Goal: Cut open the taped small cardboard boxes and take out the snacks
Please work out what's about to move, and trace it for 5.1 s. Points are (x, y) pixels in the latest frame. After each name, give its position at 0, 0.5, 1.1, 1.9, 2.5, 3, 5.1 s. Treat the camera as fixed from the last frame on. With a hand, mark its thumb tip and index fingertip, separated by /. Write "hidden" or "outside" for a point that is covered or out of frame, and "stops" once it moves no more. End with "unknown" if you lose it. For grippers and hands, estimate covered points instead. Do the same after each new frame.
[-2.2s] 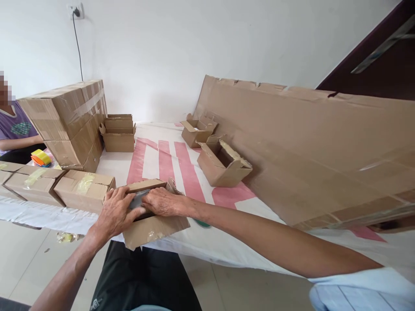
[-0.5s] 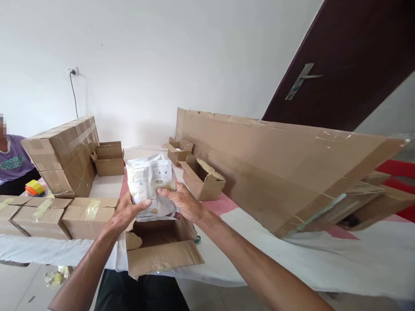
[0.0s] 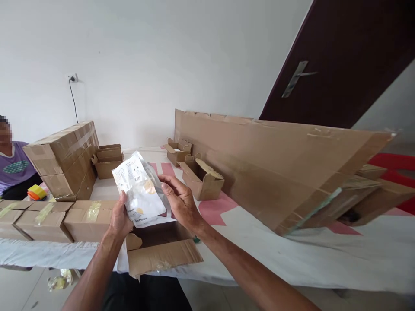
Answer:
bunch of white Super Meal snack pouches: (139, 190) (133, 192) (124, 192) (115, 194) (101, 209) (91, 221) (104, 277)
left hand: (125, 189)/(137, 187) (130, 201)/(132, 191) (130, 206)/(125, 190) (125, 209)/(120, 198) (117, 228)/(113, 207) (109, 237)/(106, 213) unknown
right hand: (160, 184)/(152, 180) (150, 186)/(147, 191) (146, 185)/(147, 195) (137, 192)/(141, 199) (125, 219)/(128, 226) (117, 225)/(119, 233) (102, 251)/(115, 249)

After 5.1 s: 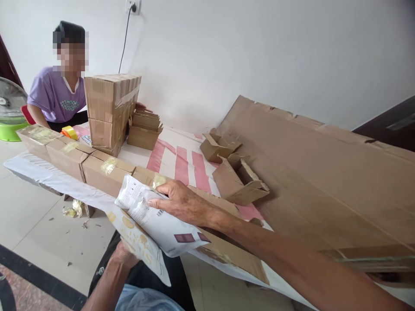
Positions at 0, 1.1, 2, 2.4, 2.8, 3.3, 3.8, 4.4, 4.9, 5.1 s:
bunch of white Super Meal snack pouches: (152, 225) (142, 221) (134, 209) (131, 208) (129, 214) (131, 222) (127, 230) (113, 190) (121, 185) (112, 166)
right hand: (150, 203)/(168, 206) (173, 223)/(165, 228) (158, 214)/(160, 223) (163, 208)/(160, 215) (161, 215)/(159, 227) (160, 217)/(158, 229) (131, 208)/(138, 219) (138, 189)/(125, 162) (128, 175)/(116, 168) (117, 164)/(115, 157)

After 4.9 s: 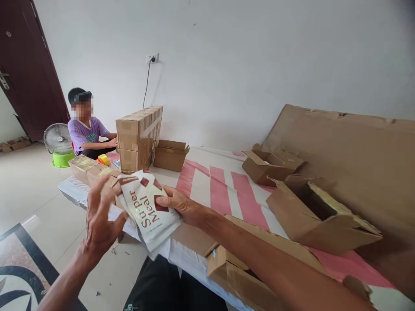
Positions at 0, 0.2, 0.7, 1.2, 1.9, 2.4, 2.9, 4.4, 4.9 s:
bunch of white Super Meal snack pouches: (148, 210) (140, 191) (125, 183) (119, 181) (121, 179) (119, 178) (117, 177) (122, 181) (125, 180)
left hand: (124, 207)/(123, 196) (125, 201)/(124, 192) (116, 189)/(115, 187) (110, 180)/(107, 177) (114, 171)/(111, 172) (109, 167)/(107, 171) (108, 167)/(107, 169) (91, 157)/(85, 162) (85, 154)/(82, 155)
right hand: (154, 201)/(144, 193) (144, 190)/(143, 182) (134, 181)/(133, 176) (128, 178)/(126, 177) (125, 175)/(127, 176) (121, 175)/(125, 177) (120, 174)/(123, 175) (125, 176)/(127, 178) (128, 175)/(132, 177)

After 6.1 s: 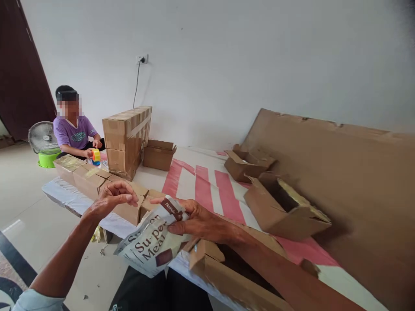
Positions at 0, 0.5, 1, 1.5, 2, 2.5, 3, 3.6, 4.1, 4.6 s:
bunch of white Super Meal snack pouches: (154, 238) (180, 244) (185, 236) (189, 242) (188, 242) (188, 245) (188, 247) (186, 257) (186, 269) (177, 276)
left hand: (132, 196)/(131, 194) (138, 195)/(136, 195) (192, 257)/(186, 257) (181, 235)/(178, 235) (174, 235)/(173, 242) (171, 229)/(172, 241) (169, 229)/(170, 239) (168, 237)/(164, 236) (174, 243)/(162, 240) (168, 233)/(163, 240)
right hand: (167, 229)/(156, 218) (194, 241)/(188, 230) (193, 236)/(189, 235) (194, 240)/(188, 240) (193, 241)/(186, 238) (192, 245)/(183, 242) (193, 250)/(187, 250) (199, 261)/(195, 266) (196, 270)/(189, 271) (188, 278)/(178, 270)

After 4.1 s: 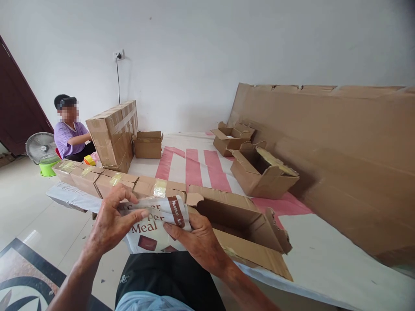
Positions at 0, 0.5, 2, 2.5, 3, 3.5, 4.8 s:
bunch of white Super Meal snack pouches: (156, 225) (150, 231) (152, 221) (152, 220) (151, 220) (153, 220) (164, 182)
left hand: (145, 208)/(136, 207) (141, 202)/(138, 208) (141, 213)/(132, 205) (139, 213)/(136, 210) (141, 212)/(137, 210) (141, 210)/(141, 212) (158, 177)/(160, 169)
right hand: (162, 223)/(162, 228) (157, 230)/(156, 230) (160, 219)/(162, 224) (158, 218)/(159, 222) (158, 219)/(163, 225) (157, 219)/(162, 226) (169, 176)/(168, 170)

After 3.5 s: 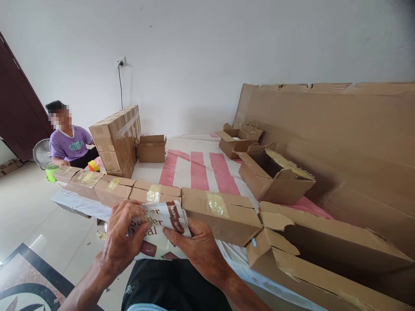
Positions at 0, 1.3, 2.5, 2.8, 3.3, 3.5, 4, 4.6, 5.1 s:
bunch of white Super Meal snack pouches: (158, 230) (169, 188) (161, 191) (162, 190) (163, 193) (166, 194) (163, 196) (159, 182) (163, 177)
left hand: (145, 219)/(145, 221) (163, 182)/(164, 174) (167, 180)/(163, 177) (167, 178)/(160, 178) (159, 185)/(160, 189) (160, 184)/(158, 189) (161, 184)/(153, 183) (165, 174)/(149, 178) (163, 171)/(151, 175)
right hand: (162, 228)/(167, 235) (173, 181)/(172, 175) (166, 187)/(171, 190) (166, 187)/(168, 185) (168, 187)/(170, 185) (165, 187)/(170, 180) (168, 185)/(174, 183) (168, 187)/(168, 181) (173, 177)/(172, 173)

